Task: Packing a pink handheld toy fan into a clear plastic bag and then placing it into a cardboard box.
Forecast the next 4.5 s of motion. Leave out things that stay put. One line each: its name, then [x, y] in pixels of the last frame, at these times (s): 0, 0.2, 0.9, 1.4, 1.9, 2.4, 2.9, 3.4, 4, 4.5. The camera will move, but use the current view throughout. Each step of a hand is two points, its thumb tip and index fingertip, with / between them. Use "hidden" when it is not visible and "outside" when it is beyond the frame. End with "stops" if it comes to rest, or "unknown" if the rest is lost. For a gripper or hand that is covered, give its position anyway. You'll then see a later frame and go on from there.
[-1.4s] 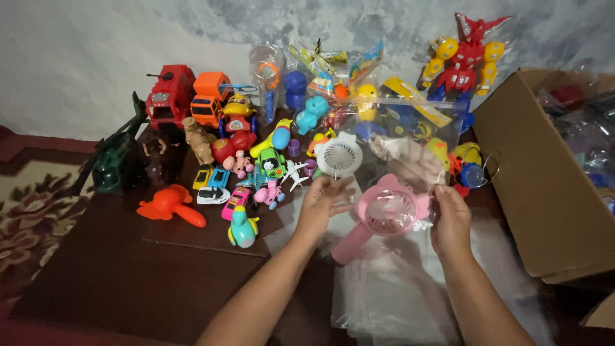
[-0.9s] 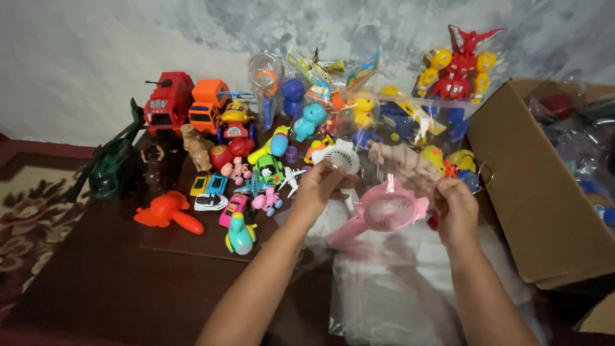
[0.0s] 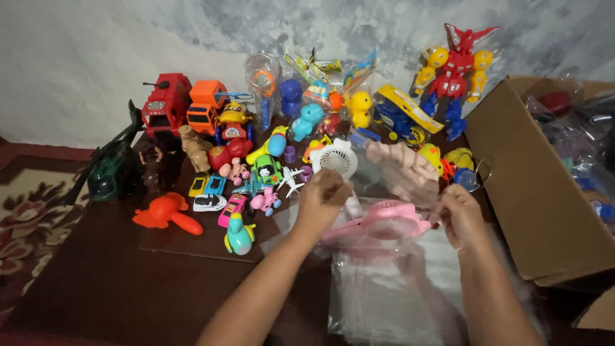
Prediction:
pink handheld toy fan: [381, 227] [384, 230] [377, 219] [379, 216] [411, 188] [408, 193] [435, 172] [603, 158] outside outside
clear plastic bag: [384, 207] [384, 219] [379, 216] [374, 211] [403, 184] [405, 195] [432, 175] [596, 164] outside outside
left hand: [349, 188]/[345, 193] [357, 197]/[352, 187] [330, 175]/[331, 182] [322, 163]/[326, 176] [367, 218]/[349, 173] [362, 198]/[347, 174] [337, 204]/[331, 190] [344, 217]/[346, 207] [346, 220]/[349, 216] [340, 221]/[344, 217]
right hand: [438, 197]/[441, 198] [434, 216]/[423, 202] [447, 198]/[401, 198] [399, 216]/[400, 211] [432, 187]/[429, 193] [444, 190]/[425, 209] [463, 185]/[450, 195] [578, 184]/[558, 192] outside outside

